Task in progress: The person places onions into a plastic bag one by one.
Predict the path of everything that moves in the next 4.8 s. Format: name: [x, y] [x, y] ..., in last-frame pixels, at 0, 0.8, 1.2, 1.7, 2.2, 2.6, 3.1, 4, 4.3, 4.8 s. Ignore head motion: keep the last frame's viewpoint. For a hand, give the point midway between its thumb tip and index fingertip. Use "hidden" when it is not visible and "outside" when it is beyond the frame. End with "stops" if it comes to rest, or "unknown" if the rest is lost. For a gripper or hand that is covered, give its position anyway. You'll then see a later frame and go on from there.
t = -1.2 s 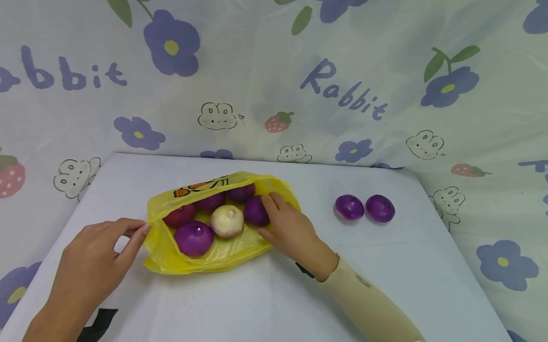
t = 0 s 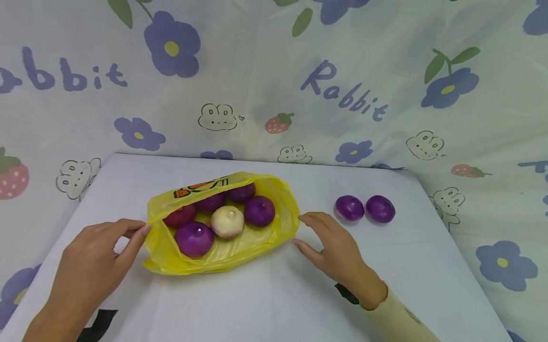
right hand: [288, 232] [320, 224] [331, 214] [340, 209] [342, 210] [341, 211] [341, 210] [340, 212] stops

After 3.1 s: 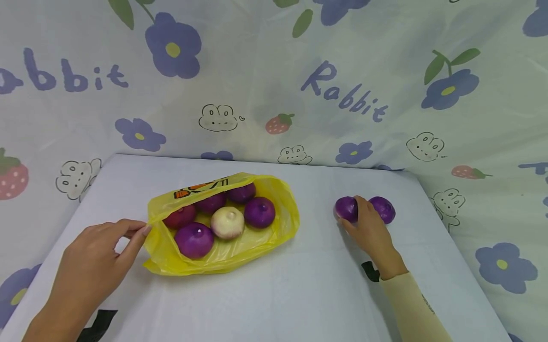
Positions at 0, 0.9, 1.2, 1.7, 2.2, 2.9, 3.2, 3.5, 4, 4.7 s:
purple onion: [348, 209] [346, 212] [346, 212] [344, 213] [339, 207] [328, 206] [323, 208] [315, 208] [288, 212] [260, 218]
right hand: [342, 211] [340, 213] [341, 214] [338, 215] [332, 209] [319, 208] [313, 211] [305, 210] [277, 216] [249, 221]

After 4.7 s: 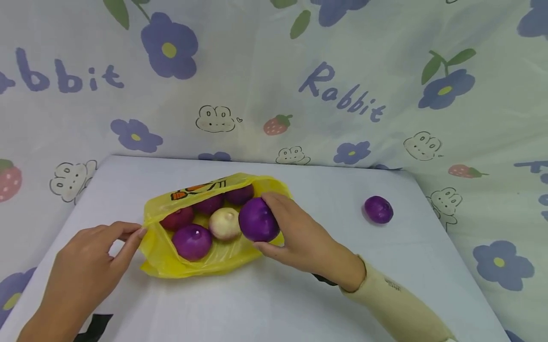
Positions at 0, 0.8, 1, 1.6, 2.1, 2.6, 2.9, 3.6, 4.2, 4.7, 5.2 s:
purple onion: [259, 219] [214, 229] [209, 232] [197, 244] [206, 254] [217, 257] [219, 257] [221, 257] stops
right hand: [248, 223] [202, 232] [195, 234] [185, 246] [193, 257] [205, 260] [208, 261] [216, 259] [228, 263] [235, 265] [239, 270]

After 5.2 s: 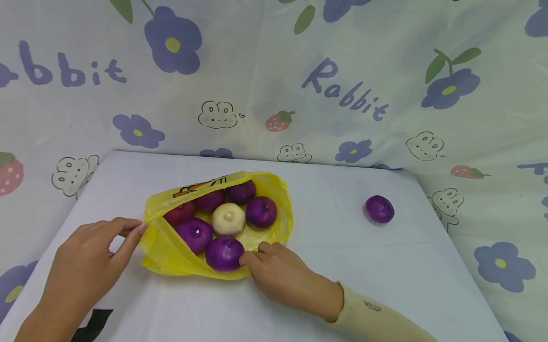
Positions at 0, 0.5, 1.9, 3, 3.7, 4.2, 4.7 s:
right hand: [240, 267] [242, 270] [342, 214] [374, 207] [374, 210] [374, 210] [369, 211]

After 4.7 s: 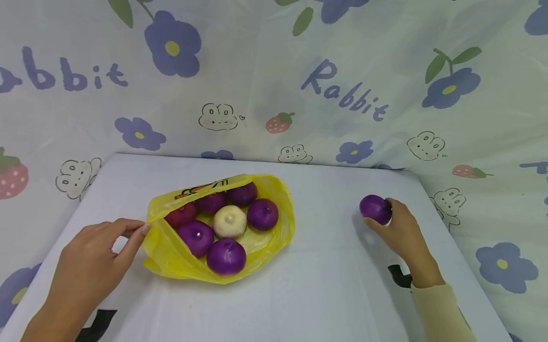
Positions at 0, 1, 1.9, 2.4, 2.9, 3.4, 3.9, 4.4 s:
purple onion: [375, 210] [325, 221] [266, 232] [256, 238] stops
right hand: [370, 211] [316, 225] [259, 236] [247, 240] [248, 239] [249, 241] [250, 242] [256, 235]

